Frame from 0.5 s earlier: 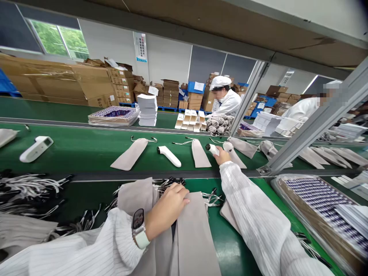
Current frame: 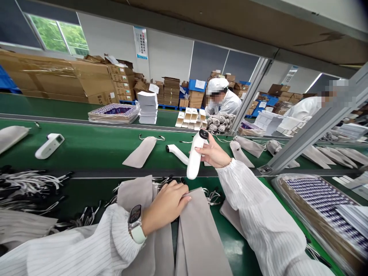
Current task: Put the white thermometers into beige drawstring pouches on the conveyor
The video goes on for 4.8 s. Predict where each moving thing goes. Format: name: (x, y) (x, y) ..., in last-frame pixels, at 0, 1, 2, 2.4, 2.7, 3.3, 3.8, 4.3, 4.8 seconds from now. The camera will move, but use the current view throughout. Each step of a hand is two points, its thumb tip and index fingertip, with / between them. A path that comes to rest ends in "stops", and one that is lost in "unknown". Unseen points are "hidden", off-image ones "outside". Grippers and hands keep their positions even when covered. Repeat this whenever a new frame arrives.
white thermometer: (178, 153) (178, 153) (178, 153) (212, 150) (214, 146) (192, 160) (188, 171) (198, 162) hidden
beige drawstring pouch: (198, 234) (167, 219) (228, 150) (237, 153) stops
beige drawstring pouch: hidden (196, 236) (196, 236) (196, 236) (200, 240) (207, 233) (199, 230) (203, 234) (178, 229)
left hand: (189, 195)/(186, 202) (178, 166)/(178, 172) outside/(219, 246) (190, 210)/(193, 209) (187, 203)/(186, 208) (190, 193)/(186, 199) (188, 184)/(184, 188) (194, 200)/(187, 202) (183, 178)/(178, 183)
right hand: (197, 149)/(201, 130) (183, 160)/(184, 178) (226, 145)/(235, 139) (212, 155)/(214, 147) (208, 143)/(214, 133) (190, 154)/(191, 139) (183, 157)/(184, 167) (213, 132)/(206, 141) (181, 158)/(178, 175)

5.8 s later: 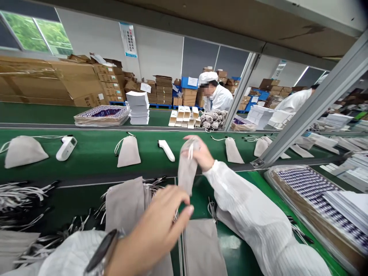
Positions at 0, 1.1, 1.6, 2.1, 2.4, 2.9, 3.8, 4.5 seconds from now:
white thermometer: (167, 150) (181, 148) (191, 145) (180, 158) hidden hidden hidden hidden
beige drawstring pouch: (187, 167) (255, 151) stops
beige drawstring pouch: (202, 247) (202, 247) (187, 240) (187, 225) (179, 219) (182, 188) (220, 156) (220, 156)
beige drawstring pouch: hidden hidden hidden hidden hidden (196, 230) (196, 230) (180, 230)
left hand: (188, 209)/(191, 207) (179, 201)/(182, 192) (182, 197)/(180, 200) (181, 185)/(177, 190) (172, 171)/(171, 174) (156, 156)/(157, 172) (170, 184)/(173, 178) (171, 190)/(176, 187)
right hand: (185, 154)/(188, 142) (184, 158)/(181, 153) (188, 142)/(190, 124) (179, 145)/(179, 143) (169, 164)/(173, 177) (190, 143)/(186, 149) (189, 162)/(190, 156) (177, 189)/(179, 187)

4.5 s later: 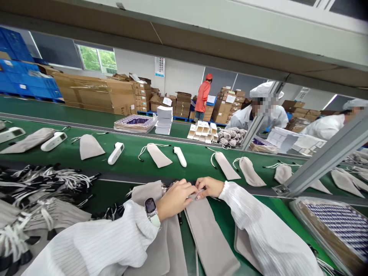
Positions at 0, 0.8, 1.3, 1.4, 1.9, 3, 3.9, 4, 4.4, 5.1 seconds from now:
white thermometer: (180, 156) (180, 156) (204, 148) (202, 154) hidden hidden hidden hidden hidden hidden
white thermometer: (116, 153) (116, 153) (116, 153) (116, 153) (116, 153) (116, 153) (116, 153) (179, 155) (193, 144) hidden
beige drawstring pouch: (210, 234) (198, 227) (201, 221) (204, 219) (205, 207) (228, 158) (242, 165) stops
beige drawstring pouch: hidden hidden hidden hidden hidden (201, 223) (199, 221) (197, 222) (207, 210) (208, 202)
left hand: (192, 198)/(196, 196) (197, 200)/(194, 202) (198, 193)/(197, 200) (198, 192)/(197, 199) (192, 177)/(192, 180) (185, 194)/(181, 193) (192, 190)/(189, 195) (192, 190)/(187, 195) (192, 186)/(191, 192) (190, 174)/(187, 185)
right hand: (197, 199)/(197, 197) (191, 164)/(194, 162) (204, 150)/(212, 138) (205, 156)/(211, 140) (195, 167)/(195, 182) (216, 166)/(219, 156) (187, 161)/(189, 157) (182, 161)/(187, 153) (198, 154)/(203, 141) (209, 151)/(209, 160)

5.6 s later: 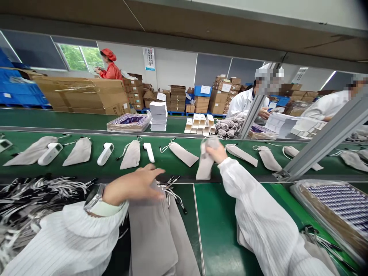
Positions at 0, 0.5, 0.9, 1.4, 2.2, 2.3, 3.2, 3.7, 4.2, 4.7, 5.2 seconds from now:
white thermometer: (149, 152) (149, 152) (149, 152) (149, 152) (196, 143) (193, 146) hidden hidden hidden hidden hidden
white thermometer: (105, 153) (105, 153) (105, 153) (105, 153) (105, 153) (105, 153) (105, 153) (105, 153) (105, 153) (188, 152) (201, 144)
beige drawstring pouch: (207, 157) (289, 161) stops
beige drawstring pouch: (151, 230) (185, 224) (188, 222) (188, 228) (192, 215) (195, 215) (185, 217) (186, 182) (227, 149) (286, 158) (286, 158)
beige drawstring pouch: hidden hidden hidden hidden hidden hidden (209, 225) (209, 225) (209, 225) (209, 225) (203, 233)
left hand: (163, 191)/(164, 174) (190, 186)/(192, 176) (185, 182)/(185, 180) (192, 187)/(188, 193) (188, 175)/(187, 180) (187, 173)/(186, 178) (181, 164)/(180, 169) (172, 156)/(170, 175) (213, 233)/(220, 211) (195, 194)/(200, 187) (195, 194)/(192, 200)
right hand: (204, 151)/(207, 145) (196, 171)/(193, 160) (192, 187)/(189, 176) (193, 177)/(190, 174) (194, 145)/(198, 131) (192, 149)/(195, 133) (181, 159)/(181, 173) (200, 142)/(194, 150) (220, 140)/(231, 133) (187, 163)/(188, 153) (201, 146)/(200, 144)

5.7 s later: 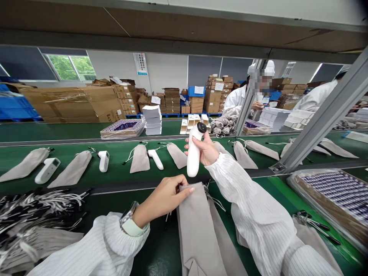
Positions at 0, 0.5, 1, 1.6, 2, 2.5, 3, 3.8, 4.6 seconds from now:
white thermometer: (156, 159) (156, 159) (156, 159) (156, 159) (190, 154) (205, 147) (191, 159) hidden hidden
beige drawstring pouch: (198, 230) (167, 220) hidden (223, 152) (237, 158) stops
beige drawstring pouch: hidden (198, 230) (198, 230) (198, 230) (198, 230) (197, 230) (199, 230) (203, 215) (229, 149)
left hand: (194, 188)/(186, 195) (172, 163)/(170, 169) (161, 165)/(163, 181) (184, 190)/(189, 186) (183, 192)/(186, 193) (183, 191)/(183, 191) (191, 187)/(190, 194) (180, 179)/(177, 199) (183, 190)/(185, 193)
right hand: (192, 138)/(196, 130) (175, 158)/(179, 176) (181, 174)/(167, 166) (214, 152)/(218, 146) (190, 163)/(188, 159) (201, 139)/(202, 132) (184, 151)/(191, 137) (197, 149)/(201, 155) (219, 151)/(224, 144)

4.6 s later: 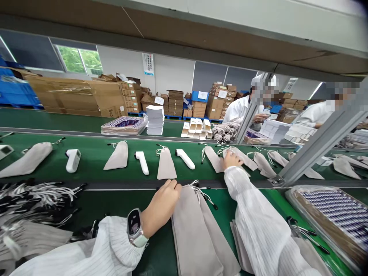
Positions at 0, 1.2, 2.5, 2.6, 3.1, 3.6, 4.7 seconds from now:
white thermometer: (185, 159) (191, 149) hidden hidden hidden hidden hidden
white thermometer: (142, 162) (142, 162) (142, 162) (142, 162) (193, 160) (190, 159) hidden
beige drawstring pouch: (229, 156) (249, 167) hidden hidden hidden hidden hidden
beige drawstring pouch: (194, 234) (194, 226) (225, 160) (227, 156) (242, 167) stops
beige drawstring pouch: hidden (196, 230) (196, 230) (196, 230) (196, 230) (194, 243) (182, 239)
left hand: (180, 194)/(182, 198) (187, 183)/(180, 190) (205, 233)/(209, 218) (203, 250)/(207, 221) (181, 201)/(182, 207) (180, 208)/(182, 209) (182, 177)/(179, 182)
right hand: (219, 158)/(225, 152) (187, 147)/(194, 134) unknown

